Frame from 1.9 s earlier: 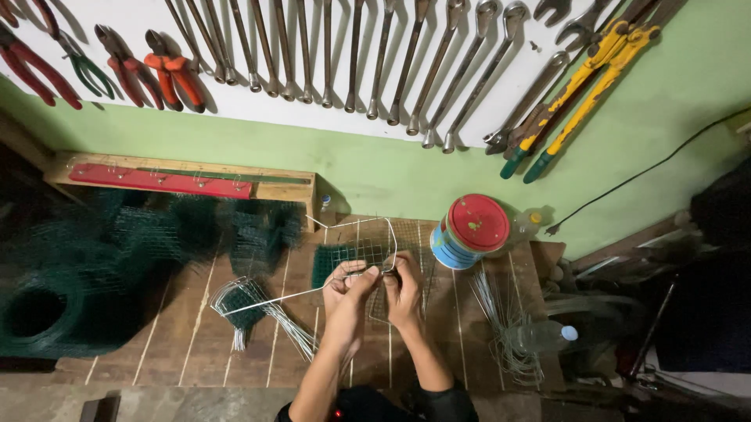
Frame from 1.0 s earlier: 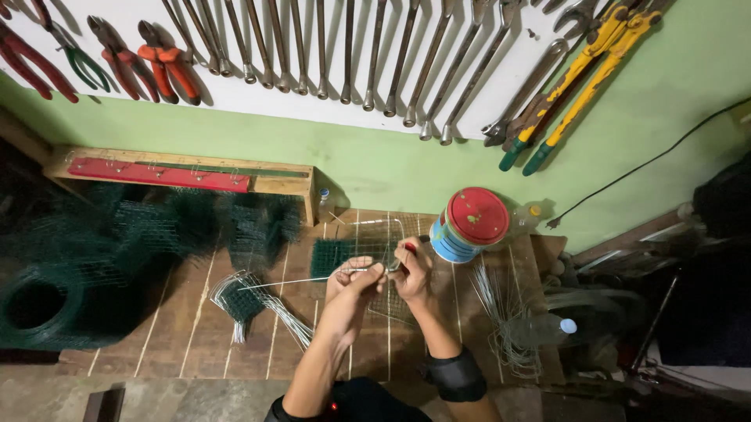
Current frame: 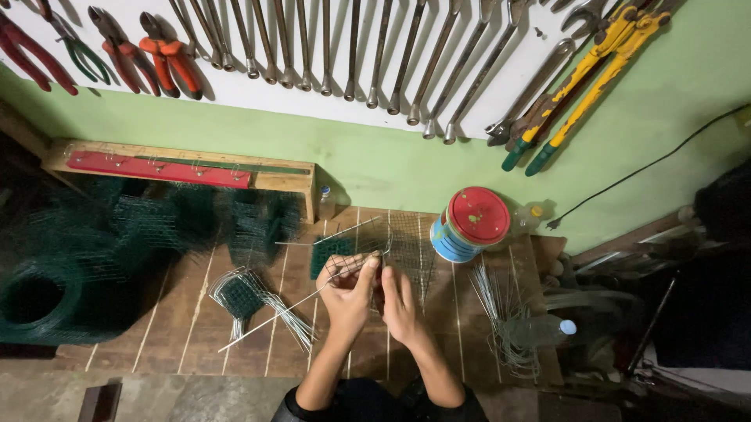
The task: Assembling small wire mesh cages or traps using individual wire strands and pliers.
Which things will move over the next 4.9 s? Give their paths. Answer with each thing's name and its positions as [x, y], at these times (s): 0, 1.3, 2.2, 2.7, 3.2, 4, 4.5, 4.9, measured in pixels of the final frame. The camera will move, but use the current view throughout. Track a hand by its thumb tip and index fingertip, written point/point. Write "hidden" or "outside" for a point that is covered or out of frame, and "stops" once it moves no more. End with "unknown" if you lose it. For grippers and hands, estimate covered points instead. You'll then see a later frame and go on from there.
bent wire frame with mesh panel: [364, 240] [358, 221] [362, 223] [382, 204] [375, 205] [347, 224] [370, 215] [361, 218]
red-handled needle-nose pliers: [385, 270] [391, 253] [405, 253] [410, 242] [406, 239] [384, 252] [398, 253] [392, 258]
left hand: [372, 261]/[363, 262] [363, 249]/[351, 243] [330, 251]/[325, 238] [347, 239]/[344, 225] [337, 251]/[330, 248] [335, 254]/[333, 234] [348, 258]/[337, 257] [343, 255]/[318, 238]
right hand: [390, 271]/[375, 269] [391, 258]/[386, 252] [381, 245]/[381, 245] [390, 233]/[389, 238] [388, 236]/[385, 235] [365, 245]/[361, 248] [381, 243]/[375, 247] [371, 247]/[367, 255]

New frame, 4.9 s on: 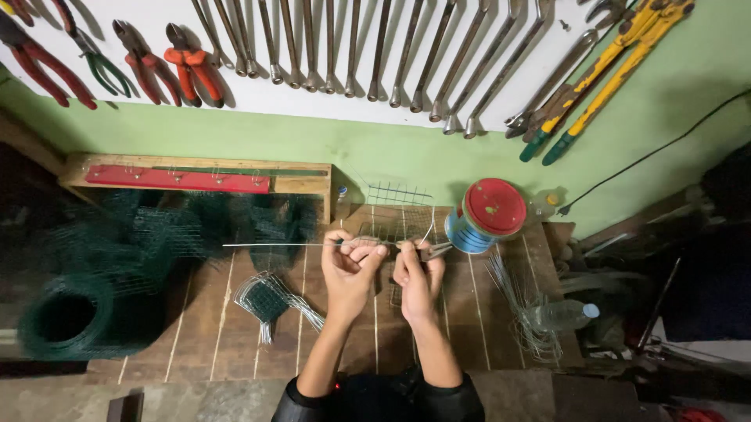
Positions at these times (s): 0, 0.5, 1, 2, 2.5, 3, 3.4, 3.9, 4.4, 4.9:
bent wire frame with mesh panel: [398, 217] [393, 216] [379, 219] [376, 223] [376, 226] [382, 231] [377, 231] stops
red-handled needle-nose pliers: [429, 254] [422, 251] [411, 253] [405, 257] [406, 257] [411, 259] [406, 258] [405, 261] [399, 254] [384, 264]
left hand: [382, 253]/[356, 238] [376, 252]/[359, 230] [365, 254]/[352, 237] [364, 260]/[351, 243] [367, 259]/[354, 243] [367, 260]/[359, 244] [367, 259]/[364, 247] [363, 259]/[357, 241] [357, 258]/[352, 253] [365, 261]/[360, 258]
right hand: [408, 245]/[404, 252] [401, 242]/[401, 255] [390, 246]/[390, 257] [388, 249]/[385, 261] [389, 250]/[386, 263] [393, 253]/[391, 263] [389, 256]/[388, 265] [389, 256]/[389, 265] [402, 257]/[388, 256] [384, 266]/[380, 259]

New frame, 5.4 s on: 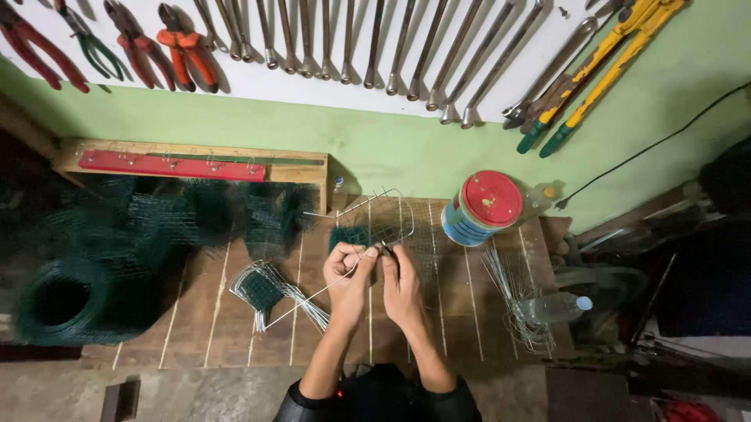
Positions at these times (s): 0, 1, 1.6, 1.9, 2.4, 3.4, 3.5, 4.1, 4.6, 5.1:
bent wire frame with mesh panel: [380, 222] [415, 215] [414, 209] [417, 215] [422, 219] [416, 212] [417, 213] [417, 220] [421, 223] [423, 225]
red-handled needle-nose pliers: [388, 253] [428, 234] [419, 243] [417, 257] [417, 263] [426, 252] [425, 253] [423, 256] [428, 258] [430, 253]
left hand: [371, 251]/[363, 253] [401, 242]/[393, 239] [405, 240]/[393, 239] [410, 241]/[400, 241] [413, 248]/[406, 244] [405, 247]/[393, 242] [405, 248]/[393, 242] [403, 251]/[394, 244] [408, 252]/[401, 245] [410, 252]/[402, 245]
right hand: [388, 254]/[382, 250] [414, 244]/[422, 229] [424, 248]/[414, 238] [428, 251]/[416, 257] [429, 253]/[414, 262] [425, 250]/[428, 252] [424, 251]/[426, 253] [423, 258]/[417, 251] [428, 256]/[419, 253] [426, 256]/[423, 247]

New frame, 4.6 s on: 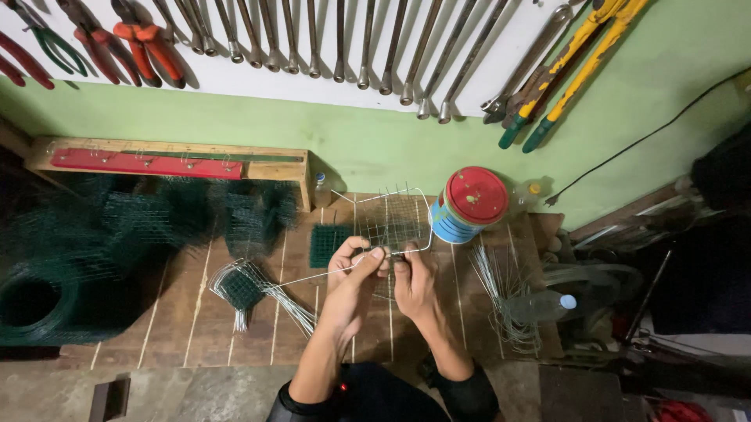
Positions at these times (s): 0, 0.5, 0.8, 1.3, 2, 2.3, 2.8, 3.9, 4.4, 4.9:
bent wire frame with mesh panel: [391, 223] [394, 225] [393, 222] [389, 233] [378, 233] [375, 230] [362, 230] [336, 236] [331, 242] [331, 240]
red-handled needle-nose pliers: [399, 259] [402, 254] [417, 252] [435, 250] [424, 241] [406, 251] [394, 254] [379, 267] [376, 276] [378, 275]
left hand: [377, 253]/[370, 246] [380, 253]/[372, 246] [380, 254]/[370, 246] [365, 250]/[361, 240] [354, 245]/[349, 231] [354, 244]/[349, 230] [349, 256]/[338, 228] [340, 271]/[330, 233] [334, 279]/[323, 239] [343, 277]/[324, 236]
right hand: [397, 257]/[390, 253] [397, 257]/[396, 248] [412, 255]/[410, 246] [434, 238]/[422, 235] [405, 245]/[406, 231] [387, 251]/[389, 252] [384, 249]/[378, 248] [370, 258]/[359, 259] [366, 264]/[357, 262] [369, 262]/[361, 269]

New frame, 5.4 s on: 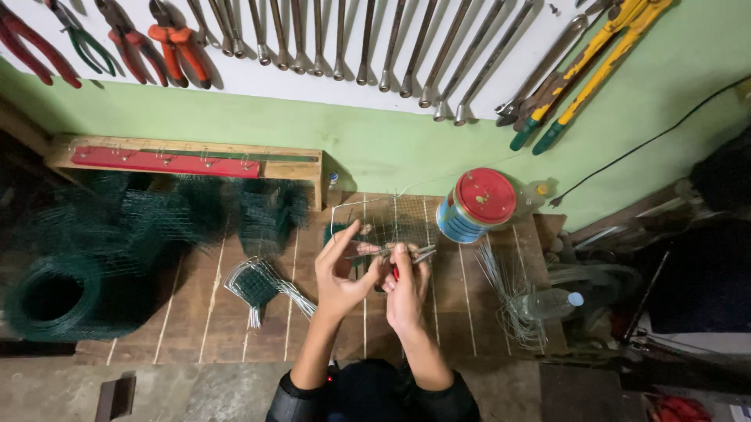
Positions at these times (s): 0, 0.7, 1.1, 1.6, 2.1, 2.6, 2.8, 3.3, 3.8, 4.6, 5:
bent wire frame with mesh panel: [365, 225] [372, 230] [378, 228] [382, 226] [373, 222] [377, 229] [377, 230] [375, 229] [377, 232] [389, 234] [391, 234]
red-handled needle-nose pliers: [410, 259] [418, 266] [428, 261] [430, 254] [411, 247] [406, 249] [405, 249] [404, 249] [404, 251] [424, 246] [421, 245]
left hand: [379, 261]/[360, 221] [380, 256]/[370, 243] [390, 258]/[381, 240] [386, 253]/[382, 231] [387, 248]/[374, 226] [391, 250]/[383, 235] [391, 250]/[384, 234] [390, 249]/[382, 232] [392, 251]/[383, 235] [399, 263]/[390, 237] [398, 260]/[392, 235]
right hand: [402, 247]/[397, 258] [408, 250]/[400, 260] [414, 251]/[402, 251] [418, 245]/[410, 253] [412, 252]/[407, 238] [404, 250]/[404, 242] [404, 248]/[403, 240] [402, 249]/[401, 243] [406, 250]/[400, 243] [408, 258]/[413, 240] [411, 256]/[411, 239]

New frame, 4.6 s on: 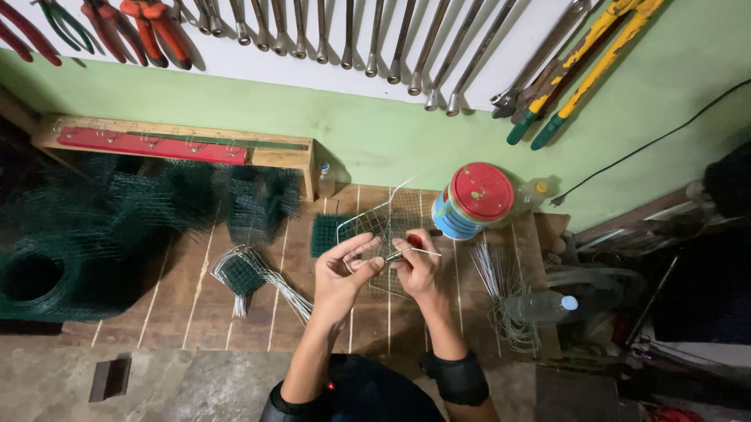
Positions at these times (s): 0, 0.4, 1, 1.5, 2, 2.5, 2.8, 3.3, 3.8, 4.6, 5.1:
bent wire frame with mesh panel: [370, 232] [371, 232] [381, 242] [354, 225] [355, 231] [360, 232] [352, 228] [339, 226] [322, 225] [302, 219] [280, 225]
red-handled needle-nose pliers: [406, 246] [402, 245] [404, 248] [399, 255] [385, 254] [386, 253] [385, 253] [374, 252] [388, 254] [363, 263] [381, 261]
left hand: [377, 262]/[371, 235] [376, 259]/[373, 233] [378, 266]/[380, 240] [371, 254]/[360, 229] [369, 254]/[363, 244] [372, 253]/[365, 243] [370, 253]/[358, 235] [354, 252]/[341, 232] [335, 254]/[323, 227] [314, 254]/[298, 220] [290, 252]/[253, 206]
right hand: [388, 258]/[395, 239] [390, 257]/[393, 238] [391, 268]/[394, 248] [385, 259]/[392, 248] [382, 258]/[379, 253] [386, 258]/[383, 251] [383, 254]/[380, 253] [371, 254]/[372, 246] [374, 249]/[368, 246] [349, 258]/[342, 254] [371, 255]/[364, 263]

